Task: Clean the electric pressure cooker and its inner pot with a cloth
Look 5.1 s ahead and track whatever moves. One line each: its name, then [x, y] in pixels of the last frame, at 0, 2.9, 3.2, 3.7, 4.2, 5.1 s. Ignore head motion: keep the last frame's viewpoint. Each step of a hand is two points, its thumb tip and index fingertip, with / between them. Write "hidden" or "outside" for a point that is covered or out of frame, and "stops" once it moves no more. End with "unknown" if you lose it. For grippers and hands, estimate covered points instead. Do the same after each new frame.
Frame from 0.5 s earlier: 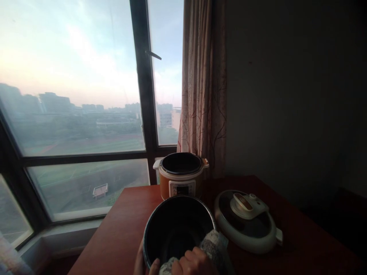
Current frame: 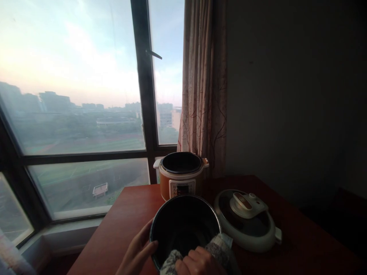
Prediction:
patterned cream cloth: [208, 254] [212, 246] [213, 244] [206, 249] [204, 247] [209, 246]
left hand: [158, 240]/[160, 220] [160, 240]/[162, 213] [157, 230]/[164, 208] [154, 237]/[152, 224] [154, 253]/[150, 225] [152, 239]/[154, 228]
right hand: [182, 259]/outside [199, 264]/outside [202, 263]/[202, 273] [195, 259]/outside [190, 263]/outside [199, 257]/outside

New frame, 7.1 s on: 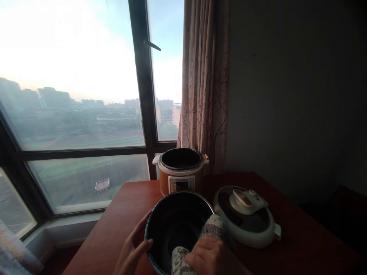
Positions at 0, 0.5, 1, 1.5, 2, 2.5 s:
left hand: [153, 235]/[154, 212] [149, 225]/[153, 218] unknown
right hand: [190, 258]/[189, 263] [195, 252]/[190, 259] [189, 255]/[183, 265] [189, 262]/[189, 257] [191, 250]/[190, 261] [189, 254]/[181, 261]

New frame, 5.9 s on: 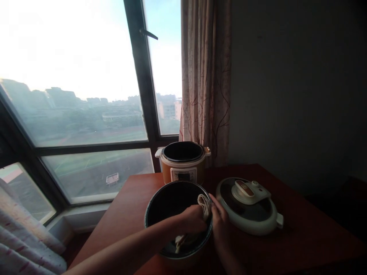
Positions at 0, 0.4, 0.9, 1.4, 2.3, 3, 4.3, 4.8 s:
patterned cream cloth: [198, 215] [196, 215] [193, 215] [193, 241] [205, 216] [199, 229] [199, 231] [204, 218]
right hand: [211, 203]/[208, 194] [213, 202]/[209, 195] [212, 206]/[209, 198] [205, 189]/[203, 187] [217, 218]/[217, 204] [212, 203]/[207, 199] [218, 222]/[216, 210] [217, 218]/[216, 206]

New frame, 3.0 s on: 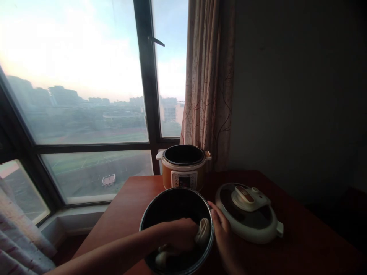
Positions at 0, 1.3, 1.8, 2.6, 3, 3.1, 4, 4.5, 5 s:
black-lined inner pot: [177, 232] [180, 233] [181, 230] [179, 233] [176, 228] [177, 228] [177, 235] [181, 234] [184, 236]
patterned cream cloth: [198, 235] [198, 237] [204, 223] [199, 223] [190, 219] [192, 220] [199, 227] [206, 239] [195, 256]
left hand: [189, 248]/[194, 248] [190, 256]/[195, 256] [202, 242]/[208, 237] [197, 234]/[203, 233] [196, 217]/[202, 207] [198, 221]/[204, 211] [195, 231]/[200, 231] [189, 253]/[194, 252] [177, 263]/[184, 264]
right hand: [212, 208]/[207, 204] [219, 229]/[216, 216] [217, 224]/[216, 211] [213, 205]/[208, 198] [214, 223]/[214, 211] [210, 230]/[211, 215] [211, 207]/[206, 200] [209, 199]/[205, 194] [221, 211]/[216, 207]

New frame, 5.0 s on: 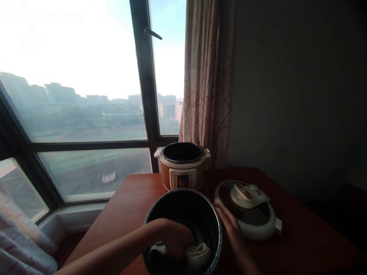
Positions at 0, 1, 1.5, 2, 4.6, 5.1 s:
black-lined inner pot: [182, 234] [183, 233] [182, 231] [182, 226] stops
patterned cream cloth: [194, 254] [195, 253] [192, 246] [202, 219] [190, 212] [173, 239]
left hand: [176, 261]/[182, 262] [177, 258]/[184, 261] [176, 250]/[185, 252] [196, 234]/[203, 233] [186, 223]/[190, 221] [177, 238]/[177, 234]
right hand: [220, 208]/[215, 205] [213, 204]/[210, 200] [220, 221]/[217, 212] [216, 216]/[215, 202] [216, 209]/[215, 200] [216, 207]/[214, 201]

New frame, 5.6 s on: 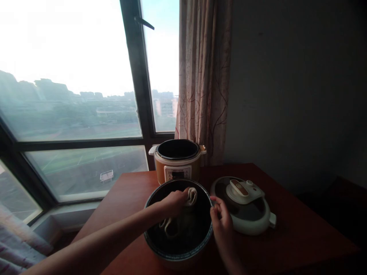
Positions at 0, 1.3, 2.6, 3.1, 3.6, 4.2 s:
black-lined inner pot: [179, 224] [178, 224] [169, 227] [169, 227] [178, 224] [160, 226]
patterned cream cloth: [183, 211] hidden [200, 207] [224, 220] [223, 217] [222, 215]
right hand: [211, 206]/[210, 199] [211, 207]/[211, 199] [230, 197]/[220, 191] [246, 209]/[230, 205] unknown

